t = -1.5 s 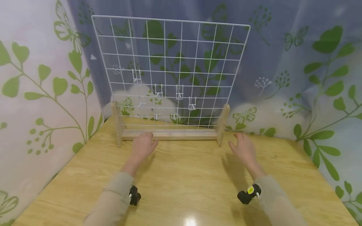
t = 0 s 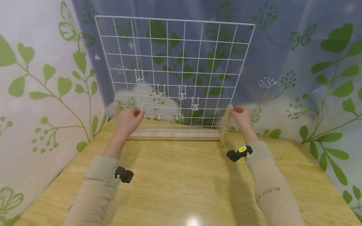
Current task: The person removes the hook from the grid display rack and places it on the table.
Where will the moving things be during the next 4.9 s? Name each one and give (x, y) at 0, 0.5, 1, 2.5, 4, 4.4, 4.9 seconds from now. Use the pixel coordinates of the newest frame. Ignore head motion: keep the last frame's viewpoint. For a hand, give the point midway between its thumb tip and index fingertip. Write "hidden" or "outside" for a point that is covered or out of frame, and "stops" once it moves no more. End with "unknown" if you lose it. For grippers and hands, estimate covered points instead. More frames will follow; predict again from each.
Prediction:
white wire hook: (139, 77) (139, 77) (139, 77) (140, 79) (143, 86) (145, 98) (152, 115)
left hand: (145, 112) (144, 105) (141, 89) (143, 79) (145, 90) (147, 99) (153, 115)

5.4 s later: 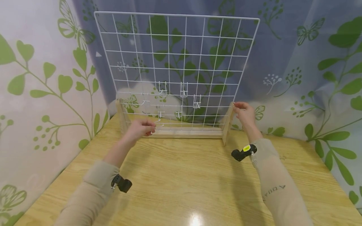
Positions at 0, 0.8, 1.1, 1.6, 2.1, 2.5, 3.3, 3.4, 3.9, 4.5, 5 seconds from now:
white wire hook: (157, 127) (154, 141) (155, 146) (156, 149) (155, 149) (155, 149) (152, 151) stops
left hand: (157, 127) (154, 141) (154, 145) (155, 149) (155, 150) (153, 150) (152, 139) (152, 137) (149, 125) (142, 115) (141, 108)

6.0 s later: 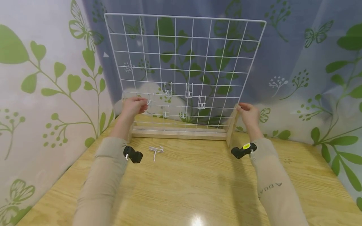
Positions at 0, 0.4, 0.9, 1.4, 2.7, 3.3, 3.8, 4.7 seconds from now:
white wire hook: (150, 102) (151, 103) (152, 103) (151, 99) (157, 117) (169, 128) (175, 140) (181, 147)
left hand: (149, 101) (151, 101) (153, 101) (152, 98) (155, 118) (168, 129) (175, 138) (180, 147)

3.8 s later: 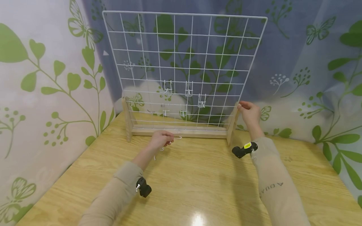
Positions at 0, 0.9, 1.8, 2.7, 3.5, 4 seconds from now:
white wire hook: (175, 139) (181, 146) (181, 150) stops
left hand: (175, 136) (180, 146) (180, 150) (175, 143) (168, 126) (163, 114)

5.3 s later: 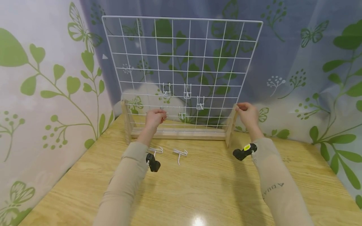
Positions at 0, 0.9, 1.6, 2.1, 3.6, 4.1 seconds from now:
white wire hook: (165, 115) (169, 111) (169, 123) (171, 137) (166, 155) (167, 157)
left hand: (167, 113) (169, 114) (169, 126) (170, 137) (166, 154) (167, 156)

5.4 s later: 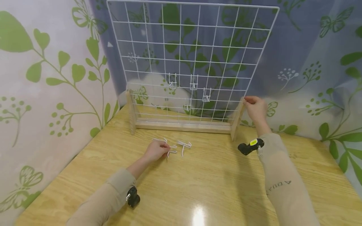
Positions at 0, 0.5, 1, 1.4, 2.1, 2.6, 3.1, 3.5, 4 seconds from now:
left hand: (170, 148) (169, 149) (169, 149) (171, 144) (167, 122) (168, 106) (170, 86) (173, 84) (176, 85)

